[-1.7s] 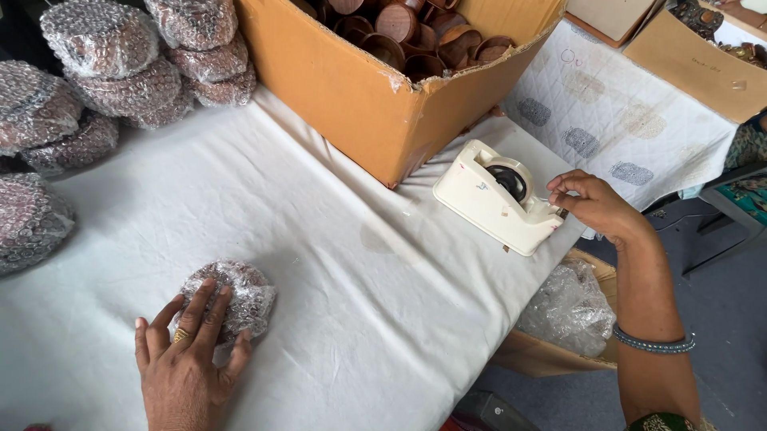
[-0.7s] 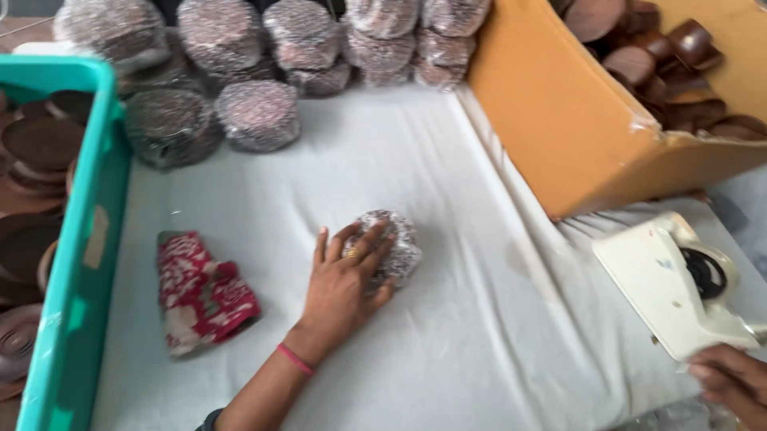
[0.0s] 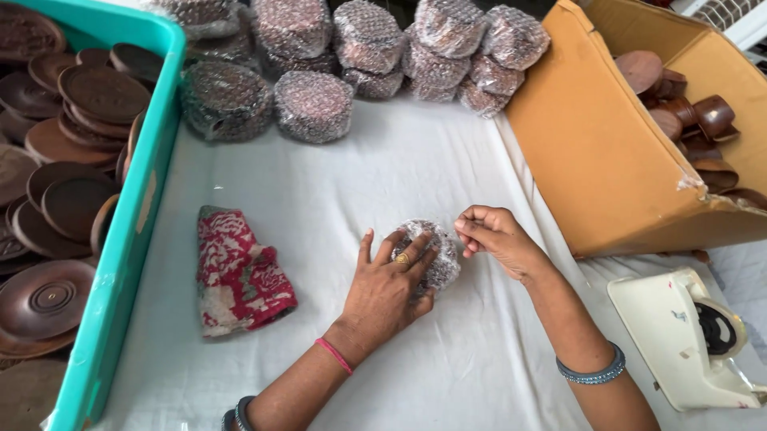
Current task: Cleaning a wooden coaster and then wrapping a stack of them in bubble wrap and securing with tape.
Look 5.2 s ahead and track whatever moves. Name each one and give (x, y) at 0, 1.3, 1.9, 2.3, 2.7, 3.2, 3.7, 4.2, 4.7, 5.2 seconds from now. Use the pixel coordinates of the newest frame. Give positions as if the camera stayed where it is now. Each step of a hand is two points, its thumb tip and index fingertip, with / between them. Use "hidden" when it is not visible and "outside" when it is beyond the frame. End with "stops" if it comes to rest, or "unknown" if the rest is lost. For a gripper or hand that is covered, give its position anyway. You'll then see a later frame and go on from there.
right hand: (459, 223)/(457, 232) (467, 230)/(463, 237) (480, 245)/(457, 238) (495, 269)/(454, 262) (469, 259)/(459, 241) (447, 252)/(446, 246) (442, 261)/(438, 251) (448, 247)/(450, 242) (447, 255)/(442, 246) (445, 258)/(436, 249)

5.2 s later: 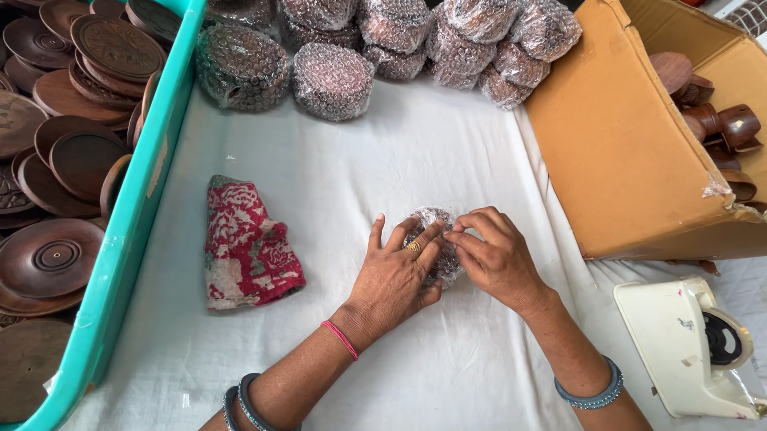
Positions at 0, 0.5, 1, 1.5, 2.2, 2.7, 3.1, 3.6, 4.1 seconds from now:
left hand: (435, 286)/(439, 238) (435, 285)/(439, 235) (434, 286)/(436, 242) (432, 288)/(430, 213) (434, 283)/(402, 256) (438, 281)/(428, 250) (436, 282)/(429, 255) stops
right hand: (456, 247)/(449, 237) (473, 247)/(462, 240) (491, 246)/(468, 213) (442, 272)/(447, 221) (432, 265)/(428, 226) (434, 262)/(440, 214) (435, 264)/(441, 215) (432, 263)/(428, 230) (449, 264)/(461, 217)

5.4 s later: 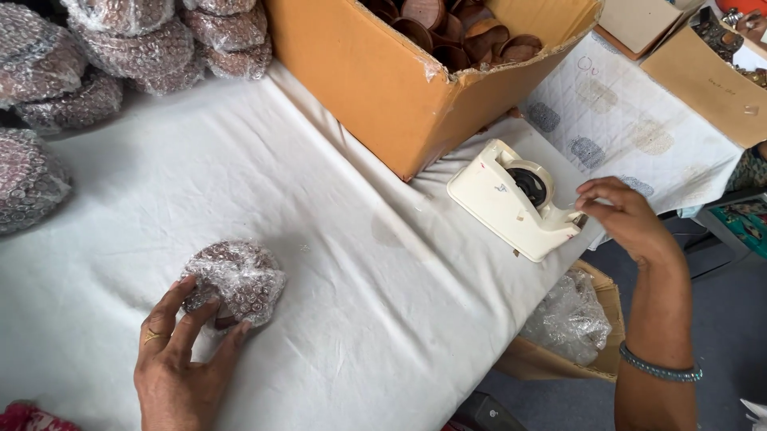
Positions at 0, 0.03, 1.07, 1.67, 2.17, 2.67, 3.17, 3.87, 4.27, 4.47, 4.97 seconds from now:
bubble-wrapped stack of wooden coasters: (234, 284) (233, 283) (229, 287) (237, 292) (239, 293) (242, 292) (237, 294) (239, 287) (239, 290) (240, 291) (251, 280)
strip of clear tape: (574, 213) (577, 213) hidden (192, 288) (188, 296) (195, 297) (199, 290) (215, 280) (220, 275) (220, 280) hidden
left hand: (245, 332)/(223, 307) (244, 332)/(222, 307) (249, 324)/(225, 297) (256, 329)/(229, 301) (259, 326)/(229, 291) (262, 325)/(229, 289) (260, 327)/(228, 291) (255, 326)/(229, 306) (258, 333)/(230, 322) (257, 331)/(230, 318) (258, 331)/(231, 313)
right hand: (583, 207)/(576, 209) (586, 205)/(580, 206) (535, 223)/(537, 221) (199, 301)/(218, 287) (197, 303)/(215, 298) (203, 306)/(221, 296) (213, 294)/(233, 280) (222, 274)/(229, 266) (230, 261)/(230, 251) (228, 259)/(228, 250) (244, 254)/(230, 187)

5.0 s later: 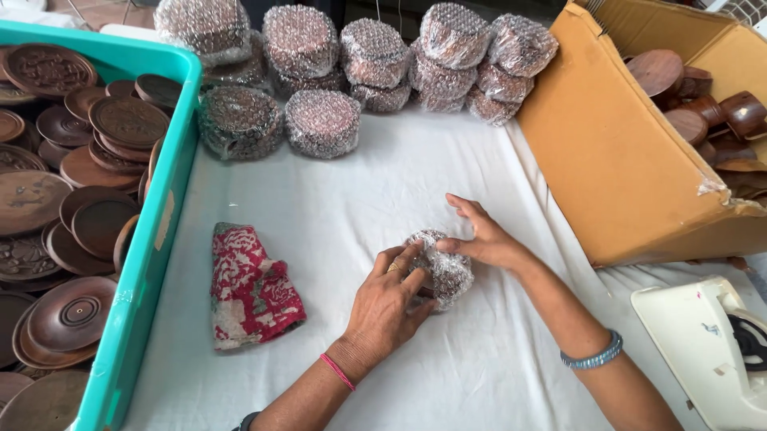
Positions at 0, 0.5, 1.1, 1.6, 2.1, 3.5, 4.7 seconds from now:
bubble-wrapped stack of wooden coasters: (437, 269) (435, 266) (426, 260) (430, 260) (428, 261) (434, 258) (450, 257)
left hand: (430, 308)/(422, 283) (428, 304)/(411, 239) (400, 299)/(406, 269) (413, 286)/(412, 284) (410, 290)/(412, 283) (419, 284)/(419, 259) (425, 281)/(423, 248)
right hand: (440, 248)/(449, 196) (449, 300)/(448, 267) (429, 303)/(431, 272) (427, 296)/(433, 278) (425, 298)/(429, 255) (427, 295)/(432, 259) (442, 283)/(463, 225)

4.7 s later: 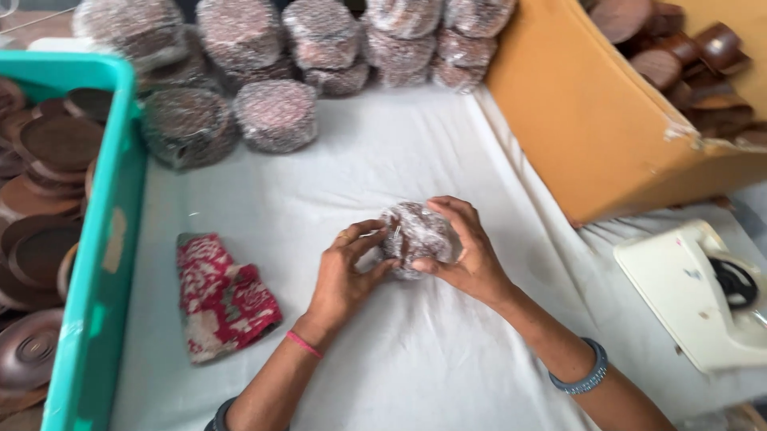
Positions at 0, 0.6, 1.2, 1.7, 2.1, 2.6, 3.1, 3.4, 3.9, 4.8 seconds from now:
strip of clear tape: hidden hidden outside outside (617, 306) (385, 218) (387, 210) (399, 213) (399, 215) hidden
right hand: (413, 266)/(428, 203) outside outside outside unknown

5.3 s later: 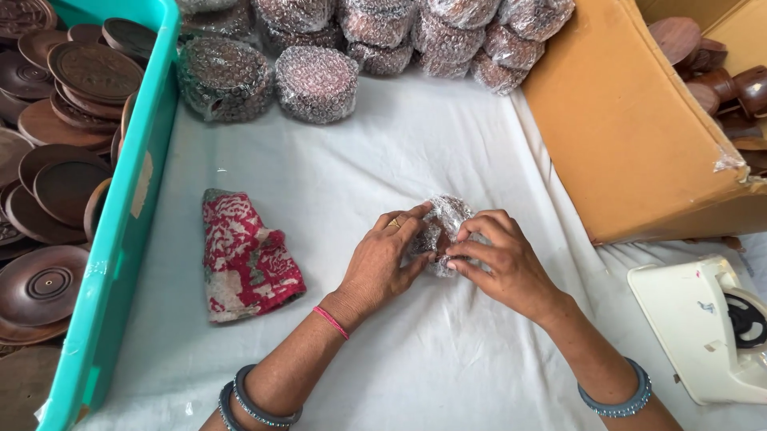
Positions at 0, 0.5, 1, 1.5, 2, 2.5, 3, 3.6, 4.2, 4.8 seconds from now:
left hand: (430, 263)/(427, 231) (432, 267)/(430, 229) (440, 265)/(423, 210) (429, 270)/(423, 240) (429, 266)/(427, 242) (441, 271)/(422, 235) (441, 266)/(420, 242) (428, 258)/(416, 237) (428, 258)/(418, 236) (437, 252)/(432, 222)
right hand: (449, 273)/(448, 257) (439, 254)/(447, 244) (437, 255)/(441, 244) (435, 253)/(439, 245) (436, 271)/(438, 246) (431, 254)/(438, 246) (461, 243)/(461, 235) outside outside/(766, 372) unknown

